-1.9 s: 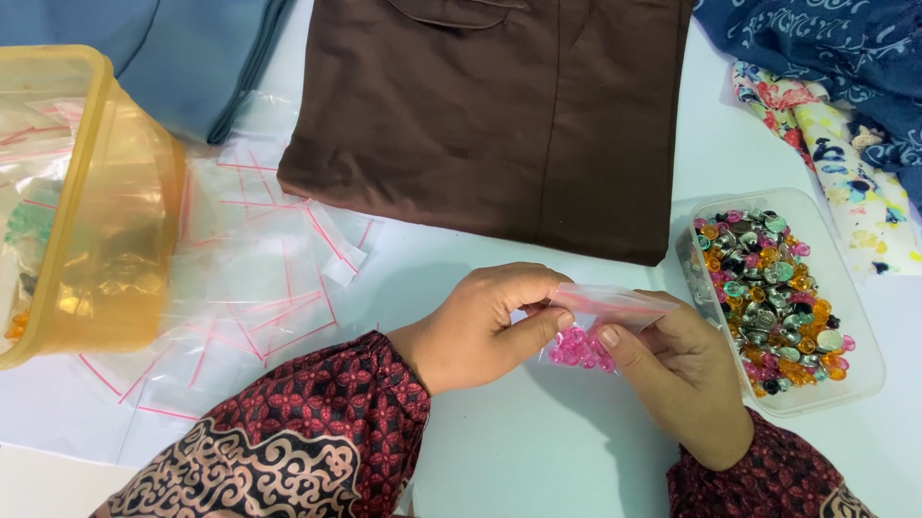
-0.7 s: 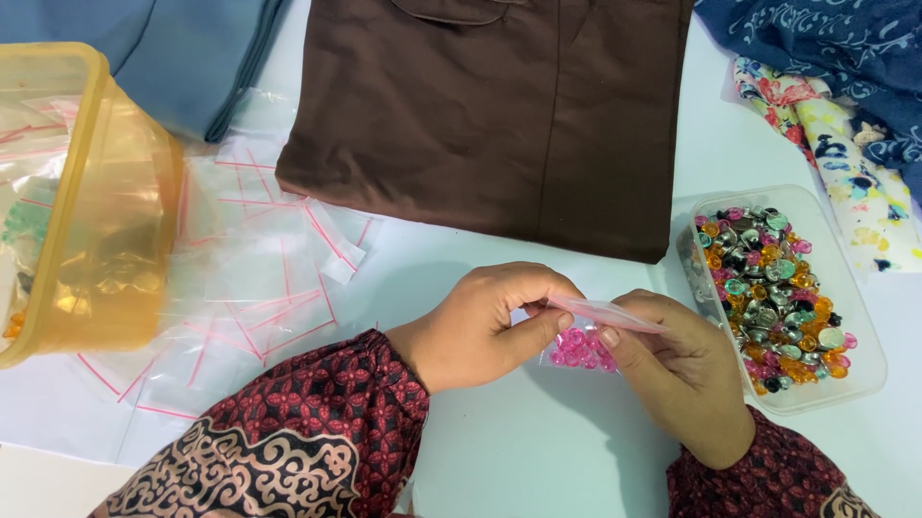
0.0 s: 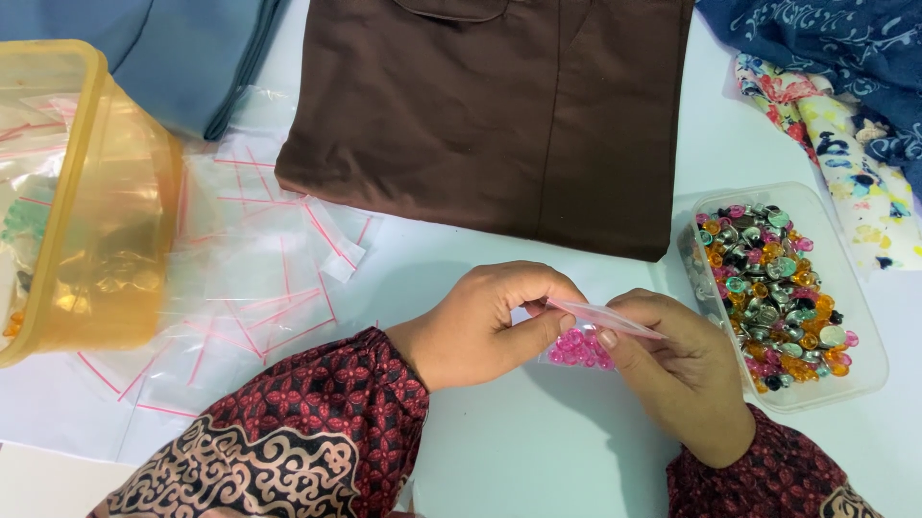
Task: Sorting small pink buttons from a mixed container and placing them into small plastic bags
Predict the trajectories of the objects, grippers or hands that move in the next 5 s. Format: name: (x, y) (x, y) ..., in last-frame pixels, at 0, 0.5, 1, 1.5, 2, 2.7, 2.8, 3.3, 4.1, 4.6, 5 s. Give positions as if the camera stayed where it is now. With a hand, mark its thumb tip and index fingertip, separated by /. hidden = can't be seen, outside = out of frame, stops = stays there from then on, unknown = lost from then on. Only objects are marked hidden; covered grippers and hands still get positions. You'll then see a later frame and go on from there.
small clear zip bag of pink buttons: (594, 331) (594, 330) (594, 330) (573, 339) (584, 325) (600, 325) (599, 320) (598, 317) (595, 328) stops
left hand: (564, 315)/(585, 317) (567, 318)/(586, 314) (566, 319)/(585, 318) (553, 313)/(579, 314) (554, 307)/(581, 305) (580, 338)/(591, 315) (580, 330)/(587, 314) (580, 332)/(584, 326) (582, 338)/(585, 334) stops
right hand: (604, 335)/(592, 328) (605, 335)/(593, 324) (605, 337)/(592, 323) (576, 385)/(585, 321) (576, 401)/(585, 306) (617, 337)/(601, 305) (603, 355)/(602, 306) (604, 348)/(598, 314) (611, 338)/(596, 323) (605, 344)/(596, 308) (597, 346)/(591, 320)

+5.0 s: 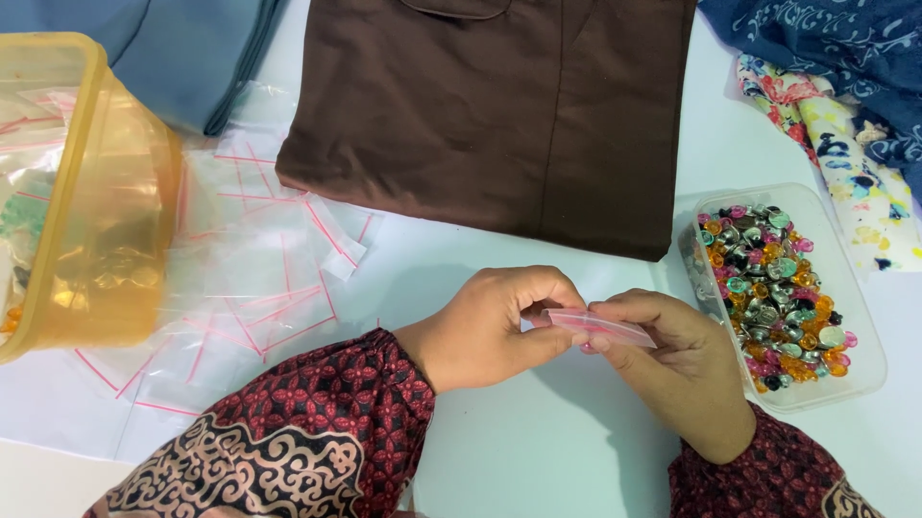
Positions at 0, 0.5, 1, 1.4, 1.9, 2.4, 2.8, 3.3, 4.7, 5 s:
small clear zip bag of pink buttons: (596, 329) (597, 339) (599, 334) (595, 335) (589, 335) (589, 323) (586, 319) (575, 336) (568, 333) (567, 327)
left hand: (582, 336)/(579, 328) (574, 338)/(580, 339) (584, 340)/(587, 325) (587, 330)/(596, 331) (582, 327)/(582, 343) (576, 317)/(574, 326) (578, 315)/(575, 330) (568, 305)/(564, 319) stops
right hand: (597, 342)/(592, 317) (602, 345)/(594, 325) (607, 338)/(595, 328) (601, 342)/(590, 334) (590, 346)/(576, 333) (583, 352)/(575, 323) (606, 334)/(596, 311) (584, 345)/(581, 338) (609, 317)/(602, 308) (602, 318)/(599, 311)

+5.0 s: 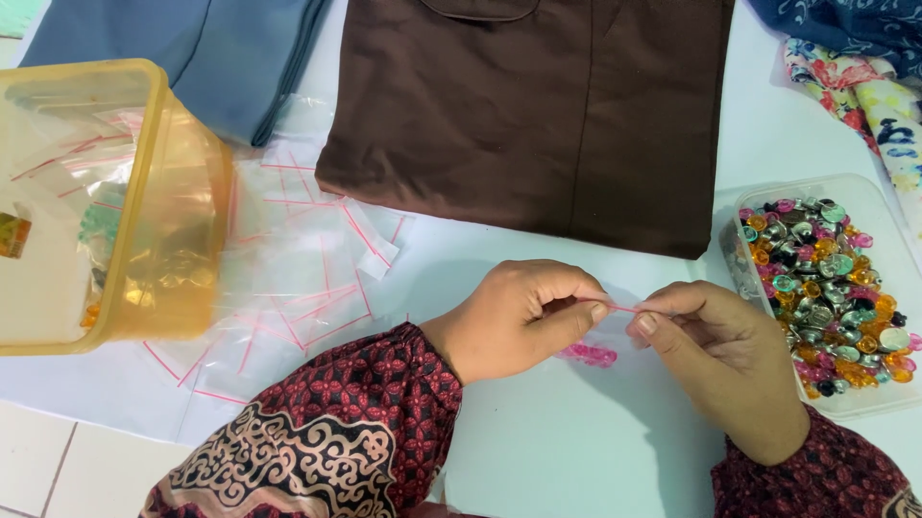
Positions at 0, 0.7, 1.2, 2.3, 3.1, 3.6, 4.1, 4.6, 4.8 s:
small clear zip bag of pink buttons: (602, 332) (605, 330) (611, 321) (628, 309) (630, 317) stops
left hand: (598, 310)/(604, 323) (590, 302)/(598, 318) (598, 305)/(622, 288) (608, 334)/(621, 316) (603, 332)/(619, 325) (604, 337)/(622, 325) (600, 337)/(620, 318) (605, 342)/(583, 334) (606, 341)/(584, 334)
right hand: (640, 323)/(636, 316) (654, 317)/(643, 314) (661, 309)/(651, 305) (622, 339)/(617, 322) (624, 343)/(618, 331) (627, 343)/(615, 334) (626, 345)/(616, 327) (628, 342)/(617, 335) (629, 345)/(617, 339)

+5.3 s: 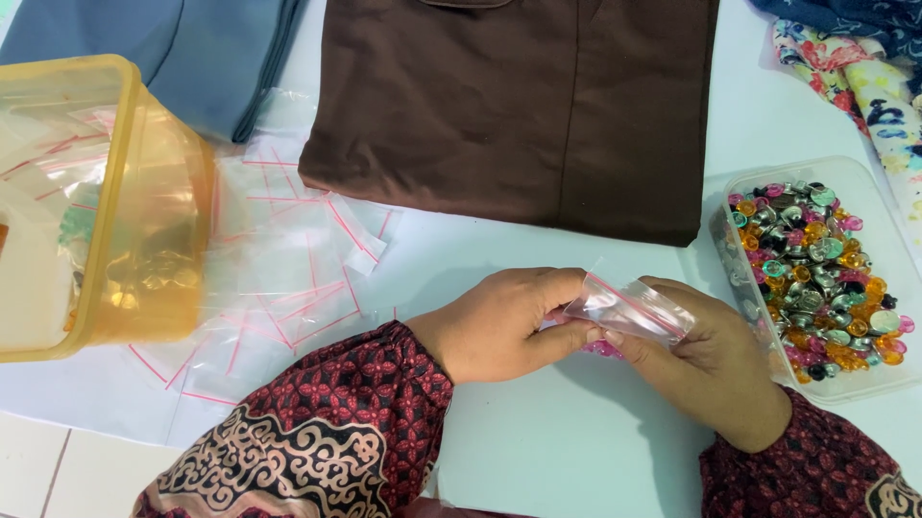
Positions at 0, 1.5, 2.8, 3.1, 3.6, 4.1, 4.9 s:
small clear zip bag of pink buttons: (618, 311) (618, 288) (608, 307) (601, 316) (596, 319) (589, 329) (588, 336)
left hand: (592, 333)/(576, 322) (581, 305)/(598, 309) (573, 299)/(597, 294) (580, 314)/(605, 306) (578, 300)/(598, 301) (582, 315)/(597, 309) (577, 320)/(586, 322)
right hand: (613, 331)/(604, 339) (624, 314)/(612, 302) (627, 307)/(616, 283) (627, 305)/(614, 291) (620, 313)/(609, 297) (613, 319)/(606, 308) (610, 325)/(603, 319)

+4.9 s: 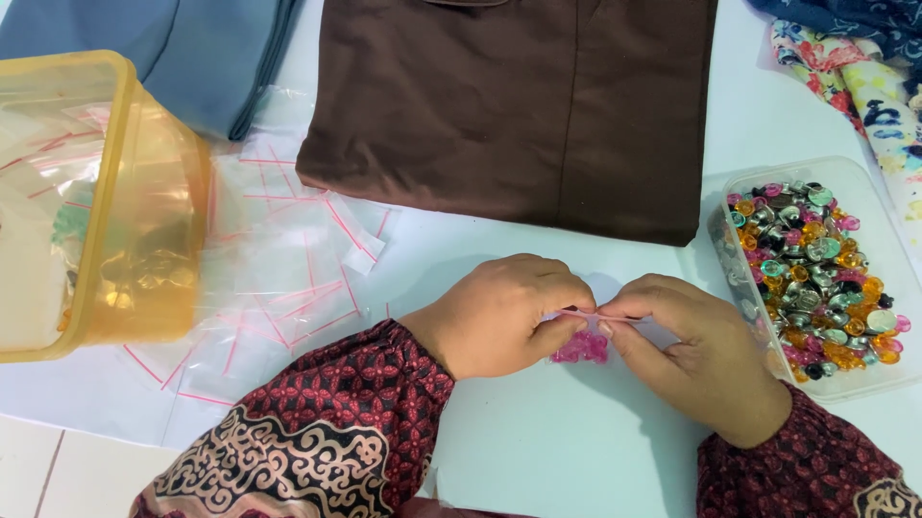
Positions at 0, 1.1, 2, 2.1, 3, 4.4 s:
small clear zip bag of pink buttons: (586, 334) (587, 327) (570, 339) (570, 339) (571, 327) (557, 312)
left hand: (575, 318)/(584, 320) (579, 331)/(568, 321) (542, 305)/(549, 320) (543, 309)/(545, 321) (559, 309)/(555, 305) (554, 322)/(549, 313)
right hand: (607, 322)/(600, 316) (593, 333)/(585, 319) (574, 381)/(578, 332) (577, 381)/(572, 330) (580, 346)/(575, 320) (577, 324)/(568, 316)

